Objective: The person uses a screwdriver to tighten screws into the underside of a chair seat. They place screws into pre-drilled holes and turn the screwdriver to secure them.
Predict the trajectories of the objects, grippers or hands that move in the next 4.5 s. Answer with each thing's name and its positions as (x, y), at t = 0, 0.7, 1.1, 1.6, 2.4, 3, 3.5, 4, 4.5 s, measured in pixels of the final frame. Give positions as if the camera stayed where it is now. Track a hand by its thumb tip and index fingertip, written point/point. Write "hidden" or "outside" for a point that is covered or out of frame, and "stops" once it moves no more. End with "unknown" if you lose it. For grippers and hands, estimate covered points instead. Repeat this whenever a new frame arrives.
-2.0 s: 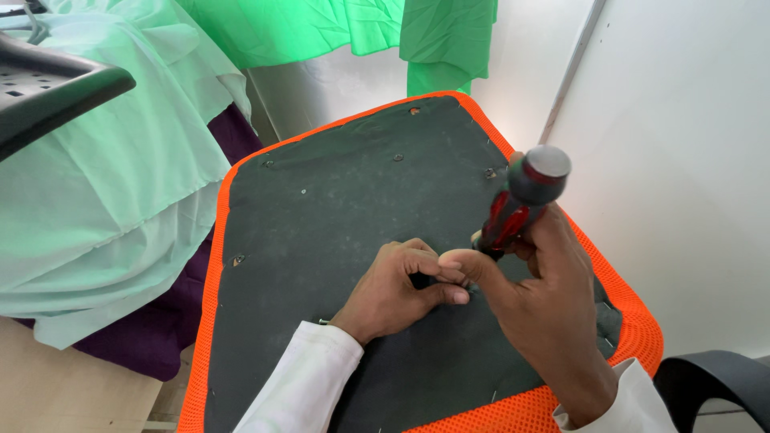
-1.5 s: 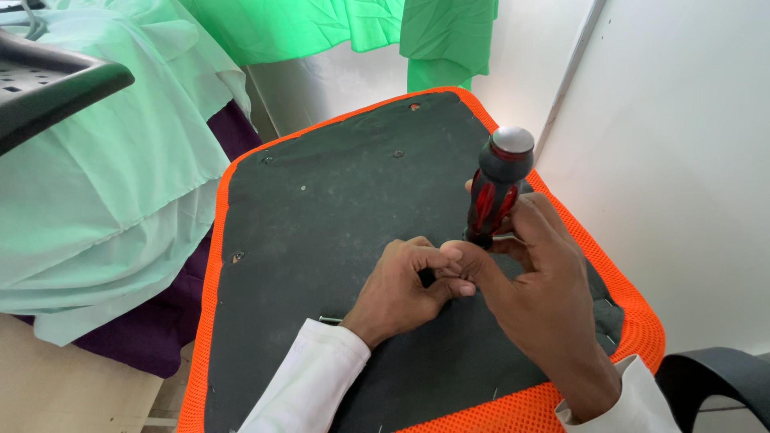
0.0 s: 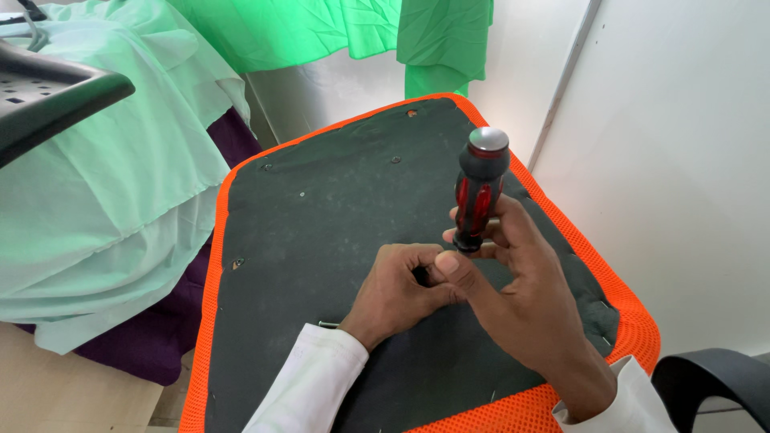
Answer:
red and black screwdriver: (475, 204) (490, 210) (499, 217) (484, 211) (477, 199) (476, 213) (486, 204) stops
left hand: (468, 292)/(457, 284) (474, 299)/(454, 291) (471, 299)/(450, 287) (471, 295)/(458, 282) (471, 293)/(474, 278) (470, 299)/(457, 290) (468, 295)/(458, 284) (470, 289)/(466, 278) (466, 291)/(466, 276)
right hand: (448, 257)/(464, 209) (447, 249)/(465, 199) (447, 255)/(464, 206) (442, 248)/(459, 191) (471, 236)/(468, 201) (448, 258)/(459, 201) (454, 246)/(466, 193) (458, 242)/(477, 184) (456, 245)/(473, 199)

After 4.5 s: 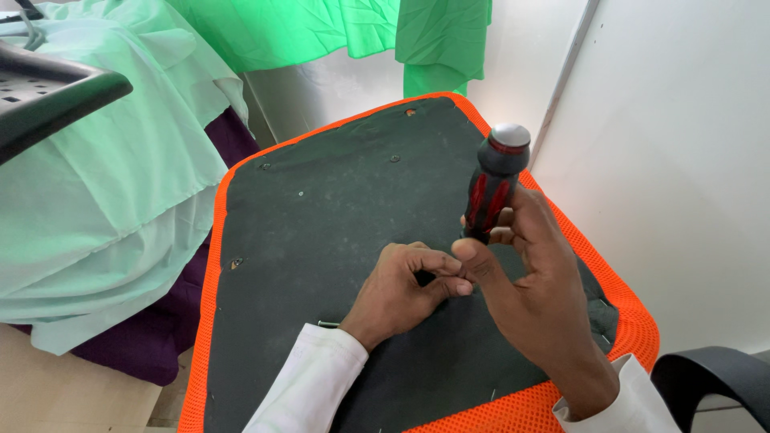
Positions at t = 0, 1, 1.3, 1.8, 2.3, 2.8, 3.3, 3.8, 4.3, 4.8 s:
red and black screwdriver: (490, 200) (465, 209) (473, 196) (480, 194) (477, 195) (496, 196) (467, 202) (486, 199) (483, 191) (468, 192)
left hand: (467, 290)/(466, 275) (468, 290)/(465, 281) (474, 291)/(474, 277) (474, 291)/(470, 278) (472, 294)/(452, 287) (472, 295)/(463, 283) (473, 299)/(456, 289) (474, 298)/(464, 283) (473, 292)/(458, 281) (470, 286)/(467, 275)
right hand: (456, 244)/(473, 198) (442, 257)/(457, 210) (468, 235)/(471, 194) (473, 233)/(477, 187) (471, 234)/(471, 198) (466, 231)/(475, 202) (458, 243)/(474, 195) (465, 233)/(472, 200) (478, 232)/(477, 197) (464, 233)/(461, 197)

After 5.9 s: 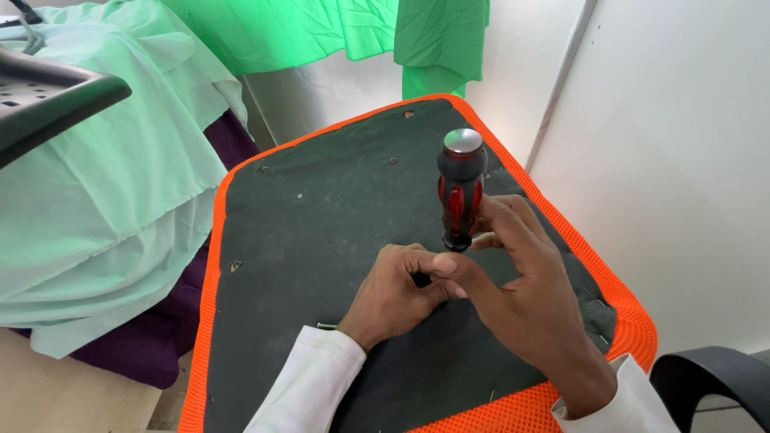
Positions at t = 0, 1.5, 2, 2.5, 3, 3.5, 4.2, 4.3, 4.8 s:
red and black screwdriver: (460, 204) (469, 197) (472, 208) (477, 200) (480, 201) (461, 199) (442, 215) (441, 227) (495, 200)
left hand: (466, 292)/(460, 282) (468, 287)/(466, 277) (468, 289)/(468, 278) (470, 291)/(468, 280) (468, 291)/(467, 277) (470, 296)/(440, 287) (466, 289)/(449, 280) (465, 286)/(446, 284) (471, 294)/(462, 276)
right hand: (438, 257)/(458, 201) (464, 235)/(461, 201) (460, 239)/(455, 212) (461, 237)/(459, 210) (463, 239)/(469, 203) (447, 249)/(469, 188) (428, 263)/(458, 219) (428, 270)/(456, 230) (445, 244)/(469, 187)

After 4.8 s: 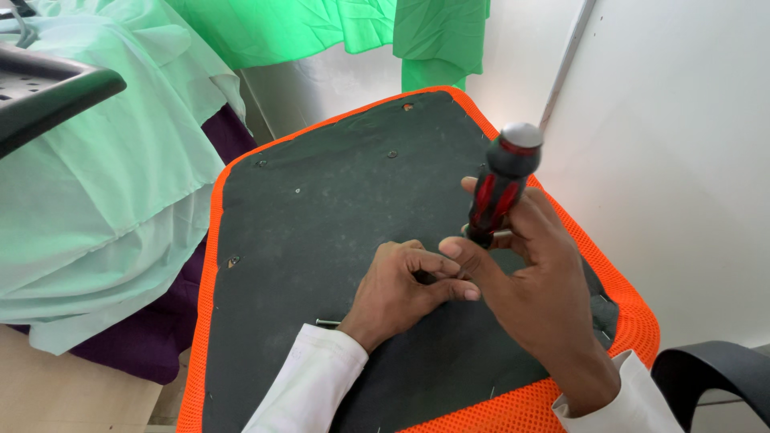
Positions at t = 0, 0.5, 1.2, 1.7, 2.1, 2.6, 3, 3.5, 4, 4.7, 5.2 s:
red and black screwdriver: (494, 201) (509, 211) (499, 200) (497, 194) (497, 203) (474, 199) (453, 197) (470, 202) (471, 200) (479, 198) (483, 201)
left hand: (471, 295)/(462, 276) (470, 296)/(457, 283) (470, 299)/(448, 289) (472, 296)/(457, 284) (469, 297)/(445, 288) (470, 292)/(455, 280) (464, 291)/(460, 278) (466, 290)/(458, 280) (465, 290)/(457, 279) (473, 292)/(470, 273) (469, 289)/(464, 270)
right hand: (445, 244)/(469, 187) (450, 243)/(473, 187) (462, 238)/(483, 185) (462, 232)/(483, 190) (455, 243)/(474, 193) (449, 245)/(467, 212) (438, 261)/(462, 193) (441, 250)/(453, 204) (441, 249)/(460, 203) (457, 237)/(467, 200) (453, 241)/(465, 199)

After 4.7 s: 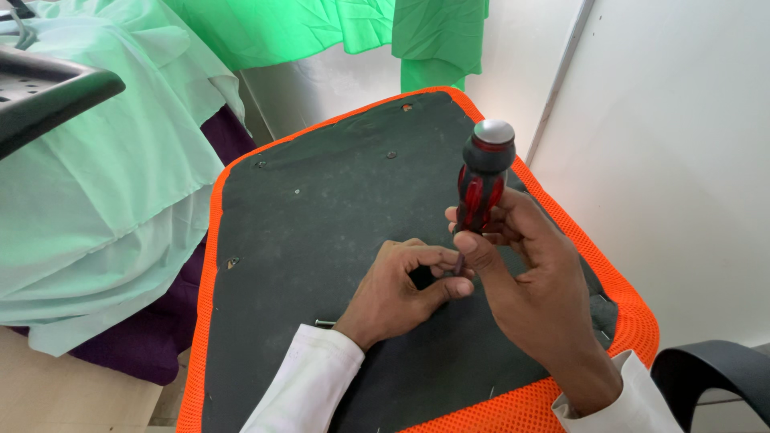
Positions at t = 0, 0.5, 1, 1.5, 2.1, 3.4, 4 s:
left hand: (474, 292)/(470, 272) (470, 289)/(465, 269) (475, 292)/(469, 274) (469, 286)/(472, 272) (473, 287)/(469, 274) (472, 293)/(451, 283) (473, 292)/(467, 265)

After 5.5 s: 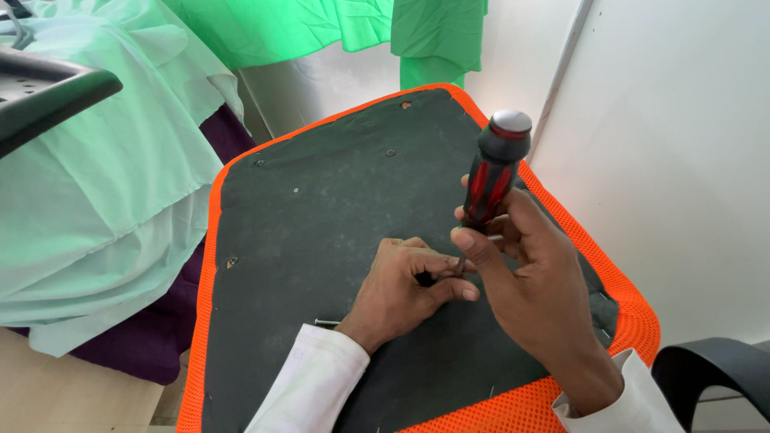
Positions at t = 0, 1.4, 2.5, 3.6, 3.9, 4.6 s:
red and black screwdriver: (488, 189) (524, 208) (523, 198) (537, 201) stops
long silver screw: (327, 322) (327, 322) (327, 322) (327, 322) (327, 322) (348, 328)
left hand: (477, 295)/(470, 275) (469, 292)/(460, 274) (476, 289)/(479, 261) (390, 319)/(392, 275) (348, 324)/(344, 271) (352, 328)/(345, 316)
right hand: (457, 233)/(471, 189) (457, 234)/(472, 197) (470, 226)/(479, 182) (475, 226)/(484, 195) (473, 225)/(484, 196) (469, 227)/(478, 202)

